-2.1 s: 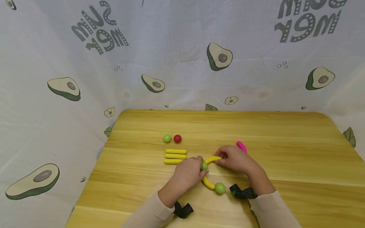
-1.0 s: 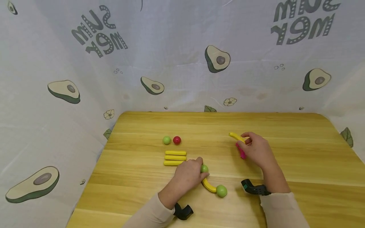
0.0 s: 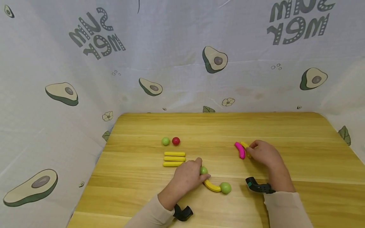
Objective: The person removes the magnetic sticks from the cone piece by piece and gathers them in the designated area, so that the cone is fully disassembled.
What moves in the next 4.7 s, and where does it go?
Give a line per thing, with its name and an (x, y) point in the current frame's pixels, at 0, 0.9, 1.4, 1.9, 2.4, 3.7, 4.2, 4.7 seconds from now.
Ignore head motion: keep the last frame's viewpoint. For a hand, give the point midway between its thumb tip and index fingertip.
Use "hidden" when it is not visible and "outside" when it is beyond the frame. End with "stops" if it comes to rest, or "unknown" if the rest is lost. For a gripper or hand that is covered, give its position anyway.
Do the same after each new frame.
curved yellow magnetic stick: (212, 187) (216, 180) (210, 172) (208, 169) (207, 168) hidden hidden (207, 167)
green magnetic ball: (203, 171) (204, 172) (199, 161) (188, 152) (156, 138) (157, 144) stops
green magnetic ball: (225, 187) (228, 172) (220, 166) hidden hidden hidden hidden hidden
left hand: (211, 175) (212, 176) (207, 164) (196, 153) (163, 139) (163, 145) stops
right hand: (257, 150) (234, 151) (218, 173) stops

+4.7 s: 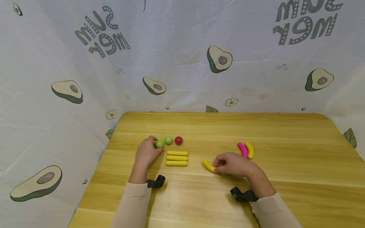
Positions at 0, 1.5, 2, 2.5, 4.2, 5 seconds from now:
curved yellow magnetic stick: (210, 167) (209, 167) (210, 167) hidden (209, 167) (214, 159)
left hand: (167, 145) (166, 142) (166, 143) (165, 141) (164, 140) (194, 151)

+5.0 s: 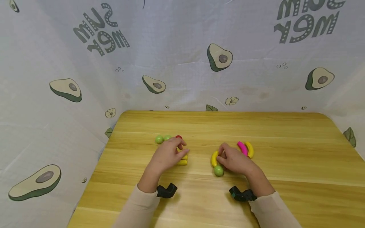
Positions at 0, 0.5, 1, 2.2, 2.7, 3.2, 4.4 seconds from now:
curved yellow magnetic stick: (214, 158) (213, 160) (211, 162) (261, 147) (257, 148) (256, 148) hidden
green magnetic ball: (218, 170) (203, 168) (202, 168) (178, 142) (179, 140) (189, 142) hidden
left hand: (194, 150) (213, 169) (210, 170) (187, 142) (187, 142) (198, 143) unknown
right hand: (225, 158) (222, 161) (223, 164) (274, 151) (267, 150) (267, 150) unknown

